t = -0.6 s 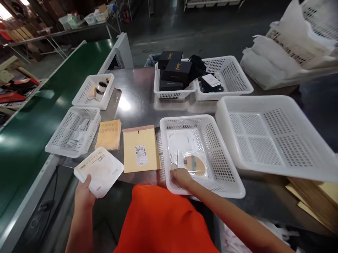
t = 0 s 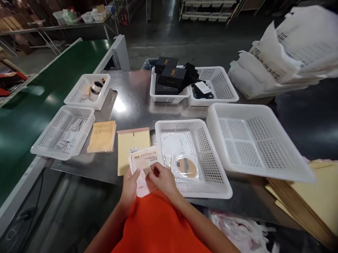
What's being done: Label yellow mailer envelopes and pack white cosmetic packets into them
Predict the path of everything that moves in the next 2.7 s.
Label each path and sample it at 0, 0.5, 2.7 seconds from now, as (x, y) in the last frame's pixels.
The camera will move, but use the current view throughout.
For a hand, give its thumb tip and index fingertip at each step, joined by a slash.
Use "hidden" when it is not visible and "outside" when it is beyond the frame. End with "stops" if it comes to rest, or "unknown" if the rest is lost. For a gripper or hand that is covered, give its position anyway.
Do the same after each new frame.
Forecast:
white cosmetic packet: (146, 169) (145, 172) (172, 159)
small beige sachet: (148, 171) (169, 163) hidden
left hand: (143, 166)/(141, 162) (135, 169)/(133, 160) (98, 149)/(100, 147)
right hand: (150, 173)/(152, 173) (169, 164)/(169, 161) (166, 169)/(171, 167)

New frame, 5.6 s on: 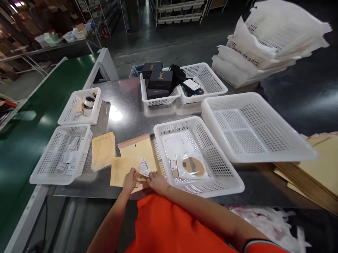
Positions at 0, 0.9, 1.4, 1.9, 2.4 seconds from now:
white cosmetic packet: (142, 179) hidden hidden hidden (166, 206)
small yellow envelope: (123, 172) (120, 167) (119, 181) (131, 203) (116, 205)
left hand: (136, 173)/(137, 174) (140, 173)/(143, 172) (146, 176)/(148, 176) (143, 173)/(143, 178) (162, 185)/(164, 185)
right hand: (150, 181)/(149, 181) (145, 185)/(144, 157) (149, 183)/(139, 158) (155, 200)/(135, 188) unknown

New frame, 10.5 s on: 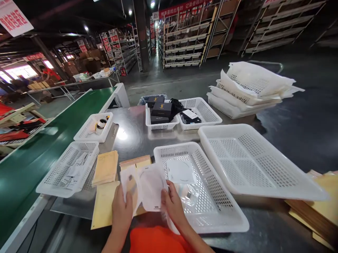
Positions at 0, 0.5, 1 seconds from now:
white cosmetic packet: (147, 188) (148, 193) (146, 201)
left hand: (132, 190)/(129, 181) (135, 186)/(122, 176) (138, 197)/(137, 190)
right hand: (162, 188)/(161, 181) (160, 192)/(158, 186) (156, 199)/(157, 188)

